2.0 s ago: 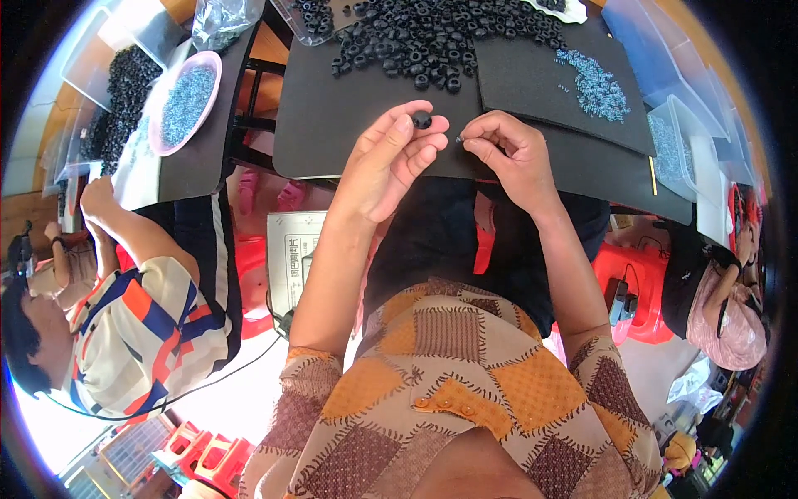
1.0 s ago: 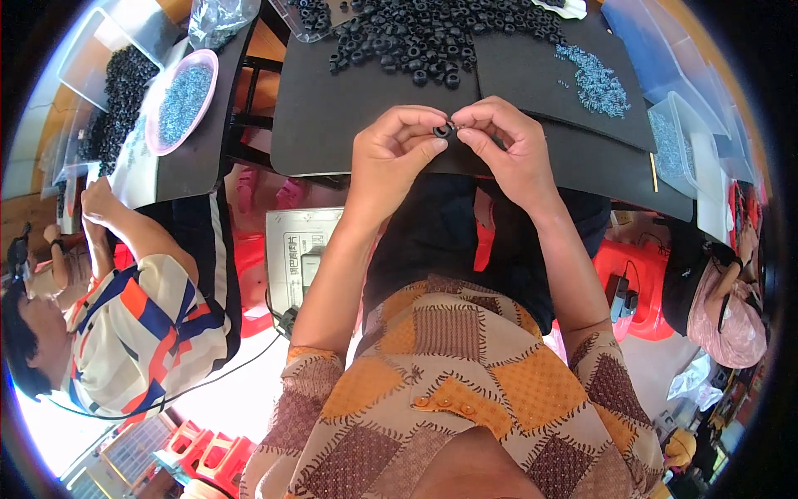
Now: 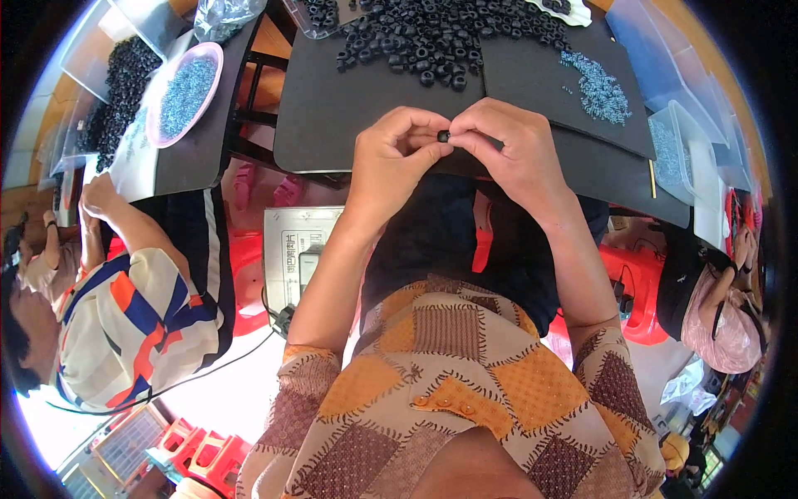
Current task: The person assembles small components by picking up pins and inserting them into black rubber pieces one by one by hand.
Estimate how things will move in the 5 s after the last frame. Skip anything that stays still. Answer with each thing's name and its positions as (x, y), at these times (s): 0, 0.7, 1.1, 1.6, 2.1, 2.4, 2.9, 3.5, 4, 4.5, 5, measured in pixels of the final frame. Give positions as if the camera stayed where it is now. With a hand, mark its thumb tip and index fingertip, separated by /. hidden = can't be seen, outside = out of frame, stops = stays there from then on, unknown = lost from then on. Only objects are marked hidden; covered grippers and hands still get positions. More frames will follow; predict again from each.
black rubber piece: (443, 136) (416, 112) (418, 107) (424, 114) (431, 123) (430, 126) stops
small blue pin: (444, 136) (416, 111) (418, 106) (426, 112) hidden hidden hidden hidden hidden hidden hidden
small black insert: hidden hidden hidden (439, 110) (439, 121) (438, 127) (442, 126) (445, 130) (442, 132) hidden hidden
left hand: (445, 147)/(444, 126) (420, 124)/(414, 105) (418, 118)/(414, 98) (421, 125)/(418, 106) (427, 132)/(426, 105) (427, 134)/(427, 109) (428, 135)/(426, 112) (431, 141)/(429, 116) (429, 138)/(428, 111) (429, 137)/(431, 94) (425, 134)/(429, 83)
right hand: (459, 138)/(460, 130) (449, 81)/(456, 71) (444, 82)/(447, 69) (444, 117)/(442, 103) (446, 123)/(444, 111) (448, 129)/(447, 118) (446, 134)/(444, 124) (448, 140)/(448, 130) (446, 143)/(446, 132) (443, 140)/(450, 119) (445, 137)/(447, 121)

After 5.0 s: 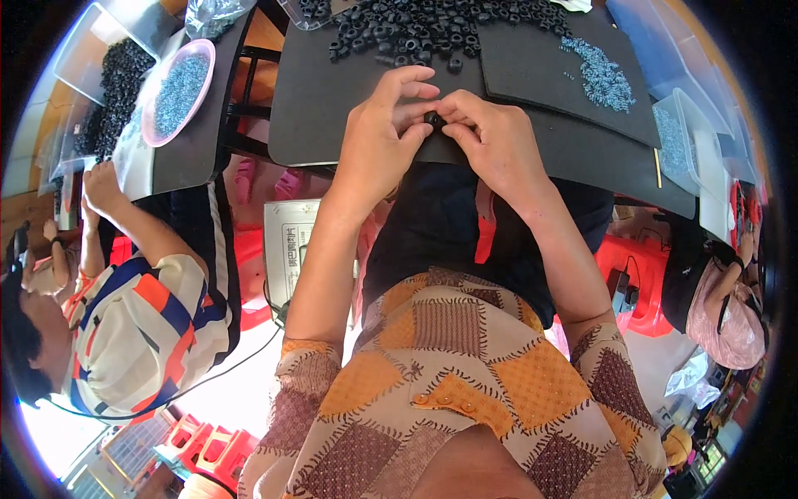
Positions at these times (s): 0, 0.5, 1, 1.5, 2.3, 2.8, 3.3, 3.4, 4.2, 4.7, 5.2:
black rubber piece: (433, 120) (441, 117) (451, 119) (459, 120) (470, 122) (471, 120) (476, 122) (477, 123) (476, 119) (475, 117) (485, 131)
left hand: (424, 125)/(427, 73) (435, 120)/(441, 72) (442, 123)/(451, 77) (455, 126)/(457, 104) (464, 130)/(467, 114) (467, 129)/(469, 109) (475, 130)/(461, 64) (474, 131)/(459, 64) (469, 131)/(456, 60) (472, 123)/(464, 87) (480, 133)/(474, 95)
right hand: (445, 127)/(447, 112) (450, 128)/(449, 108) (458, 124)/(450, 111) (467, 128)/(465, 113) (478, 127)/(484, 114) (485, 122)/(489, 120) (497, 65)/(488, 103) (509, 53)/(501, 97) (481, 71)/(489, 111) (480, 141)/(478, 107) (480, 144)/(483, 126)

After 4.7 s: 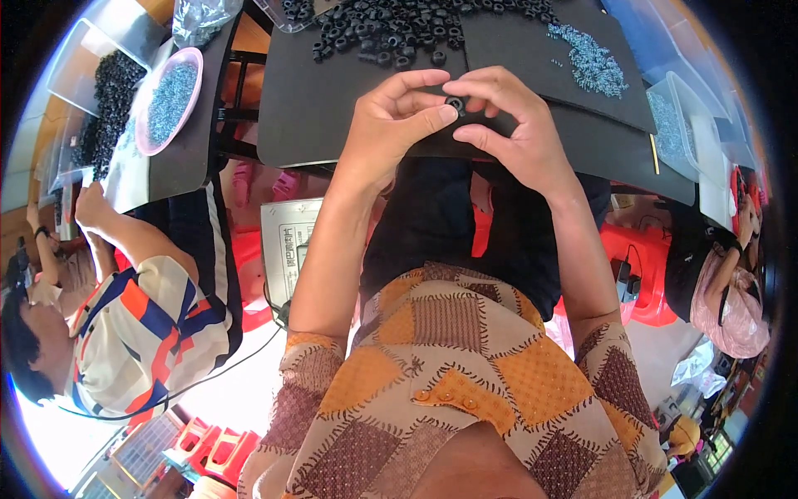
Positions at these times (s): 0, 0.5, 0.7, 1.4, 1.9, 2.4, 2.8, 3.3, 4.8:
black rubber piece: (455, 106) (466, 120) (464, 136) (458, 116) (455, 111) (452, 110) (447, 110) (444, 105) (459, 110)
left hand: (451, 113)/(443, 77) (460, 122)/(455, 85) (457, 131)/(451, 95) (450, 113)/(449, 86) (442, 109)/(448, 99) (440, 107)/(447, 101) (437, 108)/(442, 100) (434, 107)/(439, 94) (455, 119)/(451, 105)
right hand: (461, 130)/(456, 95) (462, 133)/(463, 115) (463, 149)/(461, 126) (463, 136)/(454, 106) (461, 122)/(469, 113) (457, 118)/(468, 122) (455, 114)/(462, 123) (457, 106)/(459, 117) (474, 94)/(469, 125)

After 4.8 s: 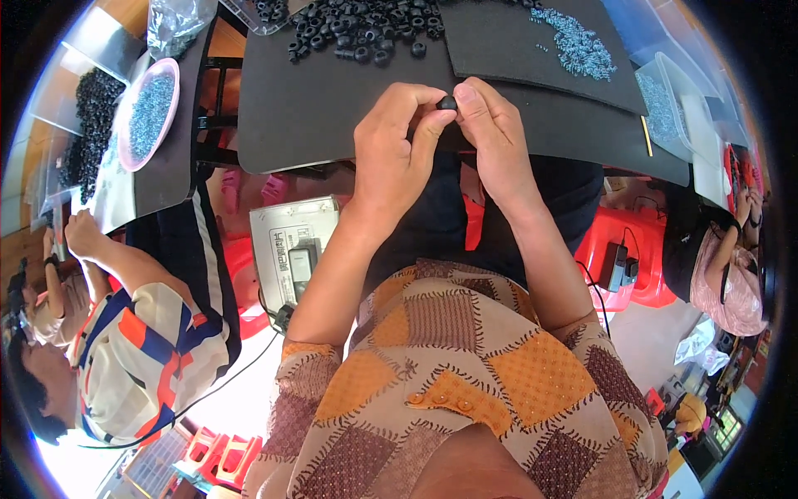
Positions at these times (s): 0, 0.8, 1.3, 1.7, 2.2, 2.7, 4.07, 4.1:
black rubber piece: (446, 104) (453, 108) (457, 110) (458, 119) (464, 122) (463, 111) (461, 154) (461, 153)
left hand: (443, 113)/(438, 99) (446, 116)/(442, 101) (454, 121)/(447, 110) (456, 123)/(454, 119) (460, 126)/(464, 124) (451, 116)/(457, 103) (449, 151)/(463, 147) (446, 150)/(461, 145)
right hand: (462, 87)/(458, 119) (467, 90)/(471, 123) (472, 96)/(473, 122) (474, 110)/(473, 126) (472, 119)/(473, 129) (482, 105)/(474, 117) (461, 175)/(442, 143) (459, 174)/(441, 143)

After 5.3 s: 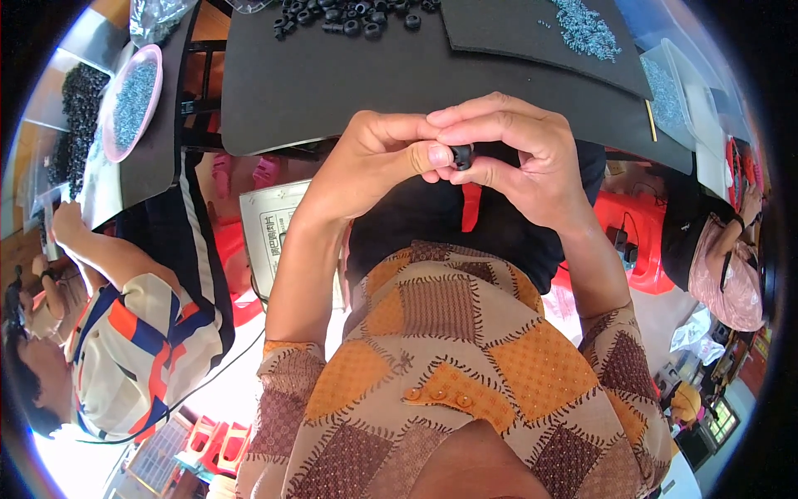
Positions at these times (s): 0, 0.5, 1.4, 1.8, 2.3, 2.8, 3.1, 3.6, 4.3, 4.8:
black rubber piece: (461, 156) (459, 145) (422, 87) (425, 86) (418, 106) (422, 114) (443, 118) hidden hidden hidden
left hand: (448, 152)/(460, 149) (440, 143)/(451, 136) (418, 97)/(414, 80) (417, 96)/(413, 78) (408, 111)/(418, 105) (408, 117)/(418, 114) (422, 118)/(434, 119) (413, 84)/(418, 67) (406, 89)/(411, 70) (411, 83)/(416, 66)
right hand: (453, 173)/(444, 137) (451, 158)/(438, 124) outside/(486, 59) (491, 5)/(494, 42) (426, 123)/(411, 86) (422, 130)/(412, 97) (448, 135)/(442, 102) unknown

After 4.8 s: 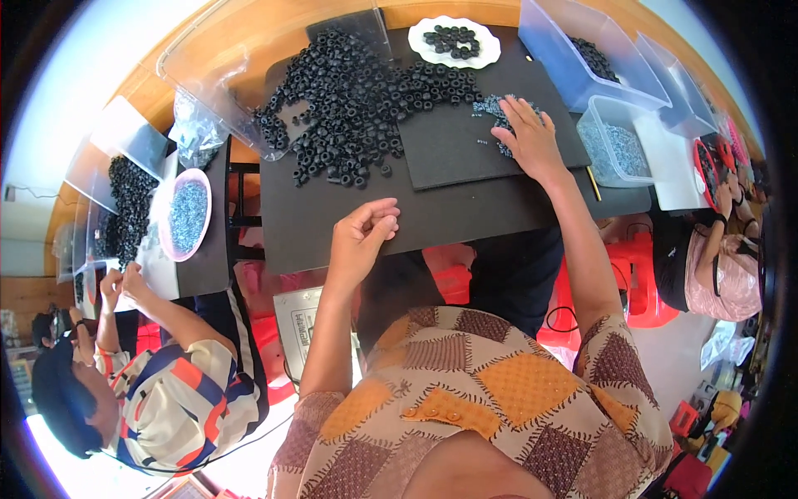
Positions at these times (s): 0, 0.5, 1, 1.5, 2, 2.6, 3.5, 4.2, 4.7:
black rubber piece: hidden hidden (423, 130) (392, 202) (395, 200) (394, 205) (403, 220) (327, 213) (353, 200)
small blue pin: hidden hidden hidden hidden hidden (407, 201) hidden (327, 213) (354, 200)
left hand: (390, 218)/(393, 202) (396, 221)/(399, 208) (391, 214)/(393, 199) (398, 210)/(397, 193) (394, 209)/(393, 192) (389, 213)/(389, 195) (398, 229)/(400, 213) (320, 222)/(321, 206) (348, 209)/(344, 193)

